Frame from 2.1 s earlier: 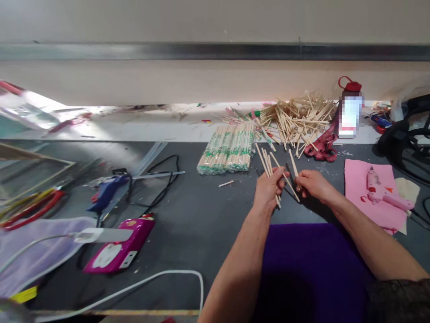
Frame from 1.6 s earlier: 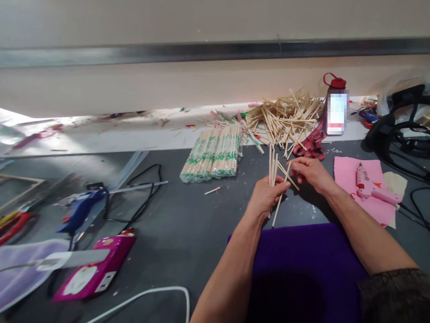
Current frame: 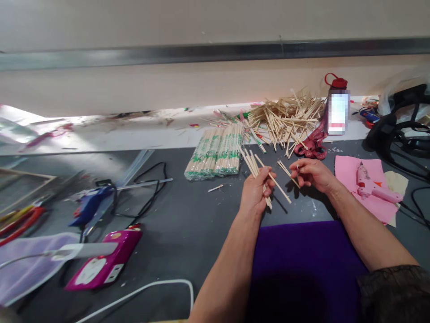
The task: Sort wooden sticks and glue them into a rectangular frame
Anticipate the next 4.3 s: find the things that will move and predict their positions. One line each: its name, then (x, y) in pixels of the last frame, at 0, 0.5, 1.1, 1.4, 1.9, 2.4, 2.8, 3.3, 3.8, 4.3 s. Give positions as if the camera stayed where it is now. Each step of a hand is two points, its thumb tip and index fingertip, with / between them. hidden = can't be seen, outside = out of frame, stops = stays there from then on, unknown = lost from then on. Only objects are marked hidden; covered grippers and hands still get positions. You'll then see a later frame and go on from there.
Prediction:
bundle of wooden sticks: (258, 177) (243, 175) (242, 176) (246, 174) (253, 180) (252, 179) (259, 180) stops
thin wooden stick: (288, 174) (288, 174) (288, 174) (288, 174) (288, 174) (288, 174) (288, 174) (288, 174) (279, 173) (268, 176)
thin wooden stick: (290, 173) (290, 173) (290, 173) (290, 173) (290, 173) (290, 173) (290, 173) (290, 173) (280, 171) (266, 172)
left hand: (271, 167)/(270, 170) (256, 163)/(254, 167) (257, 162)/(254, 168) (265, 164)/(261, 170) (258, 162)/(260, 172) (256, 160)/(259, 175) (268, 166)/(269, 171) (268, 167)/(269, 171) (278, 171)/(274, 174) (278, 169)/(275, 172)
right hand: (300, 172)/(291, 170) (290, 188)/(286, 188) (285, 176)/(288, 181) (292, 175)/(290, 179) (293, 177)/(291, 181) (288, 185)/(286, 190) (304, 170)/(299, 165) (298, 167)/(295, 168) (292, 178)/(293, 183) (278, 178)/(281, 184)

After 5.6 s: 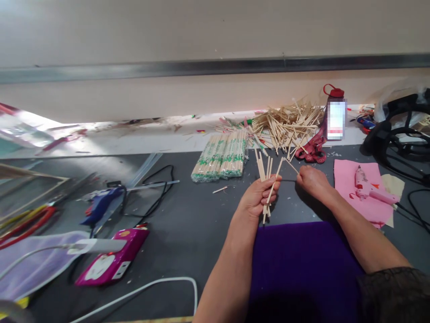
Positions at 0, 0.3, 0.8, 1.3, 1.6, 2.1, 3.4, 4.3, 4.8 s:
bundle of wooden sticks: (266, 184) (267, 185) (269, 184) (276, 185) (275, 184) (279, 183) (269, 185) (261, 173) (243, 183)
thin wooden stick: (294, 169) (296, 169) (297, 167) (307, 168) (296, 189) stops
thin wooden stick: (275, 181) (280, 181) (280, 181) (286, 186) (288, 185) (288, 194) hidden hidden hidden
left hand: (278, 180)/(279, 180) (281, 182)/(281, 183) (286, 181)/(283, 183) (293, 186)/(291, 186) (291, 186)/(290, 183) (297, 185)/(290, 187) (283, 178)/(285, 183) (277, 161)/(275, 168) (256, 166)/(255, 176)
right hand: (300, 175)/(301, 176) (295, 175)/(299, 180) (298, 172)/(304, 177) (303, 174)/(309, 185) (295, 175)/(303, 182) (291, 173)/(288, 174) (301, 165)/(294, 168) (292, 193)/(287, 192) (293, 200)/(294, 207)

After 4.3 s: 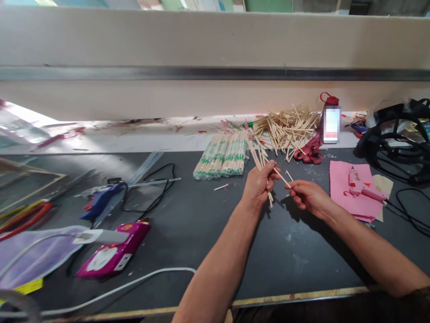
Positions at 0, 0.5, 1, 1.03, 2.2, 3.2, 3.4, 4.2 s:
bundle of wooden sticks: (262, 170) (246, 178) (282, 232) (282, 232) (276, 172) (260, 172) (259, 172) (264, 172)
purple cloth: (303, 254) (303, 254) (322, 275) (322, 274) (306, 263) stops
left hand: (277, 160)/(275, 166) (259, 163)/(256, 172) (292, 237)/(287, 249) (292, 237)/(286, 249) (277, 157)/(282, 158) (261, 159)/(267, 164) (256, 156)/(263, 163) (262, 157)/(267, 165)
right hand: (290, 189)/(286, 188) (291, 197)/(292, 204) (317, 177)/(315, 181) (319, 173)/(318, 177) (292, 167)/(290, 171) (286, 190)/(286, 196) (286, 192)/(285, 196) (304, 173)/(301, 175)

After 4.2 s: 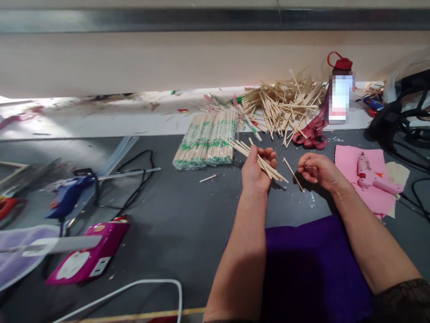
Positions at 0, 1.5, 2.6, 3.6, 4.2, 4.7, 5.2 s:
bundle of wooden sticks: (257, 161) (291, 167) (293, 171) (270, 164) (262, 161) (263, 163) (268, 165)
left hand: (255, 142)/(261, 153) (310, 167)/(306, 171) (310, 166)/(309, 169) (288, 150)/(283, 157) (272, 146)/(271, 150) (268, 152)/(267, 152) (277, 148)/(277, 154)
right hand: (306, 164)/(303, 166) (312, 152)/(306, 152) (313, 149)/(307, 150) (294, 176)/(290, 182) (302, 168)/(295, 173) (338, 146)/(330, 144) (306, 134)/(309, 136)

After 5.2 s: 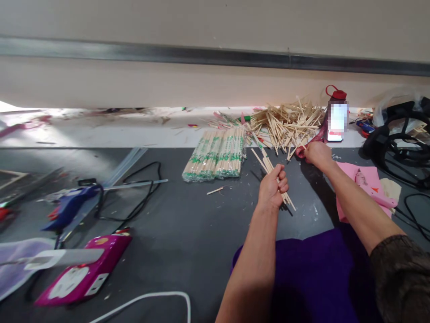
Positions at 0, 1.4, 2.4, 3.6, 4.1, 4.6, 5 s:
bundle of wooden sticks: (274, 179) (283, 176) (271, 175) (282, 175) (283, 177) (276, 177) (280, 178)
left hand: (283, 163)/(283, 168) (303, 172)/(297, 174) (278, 165)/(281, 164) (296, 170)/(294, 165) (297, 173)/(298, 167) (290, 174)/(291, 171) (298, 172)/(295, 173)
right hand: (307, 150)/(310, 152) (306, 168)/(303, 170) (307, 154)/(305, 156) (322, 175)/(326, 174) (336, 157)/(338, 156) (297, 141)/(290, 140) (293, 153)/(293, 164)

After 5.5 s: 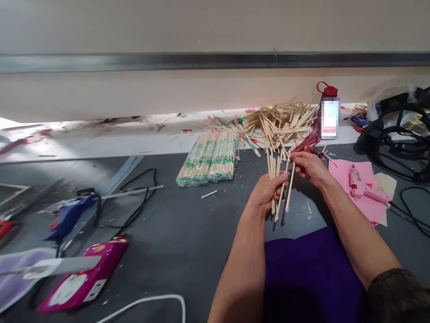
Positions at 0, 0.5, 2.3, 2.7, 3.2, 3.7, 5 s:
bundle of wooden sticks: (275, 182) (279, 180) (276, 186) (276, 182) (279, 185) (279, 186) (257, 178)
left hand: (292, 175)/(290, 176) (296, 178)/(290, 181) (290, 176)/(288, 179) (291, 175)/(285, 178) (293, 180)/(288, 181) (290, 171)/(289, 179) (272, 166)/(265, 173)

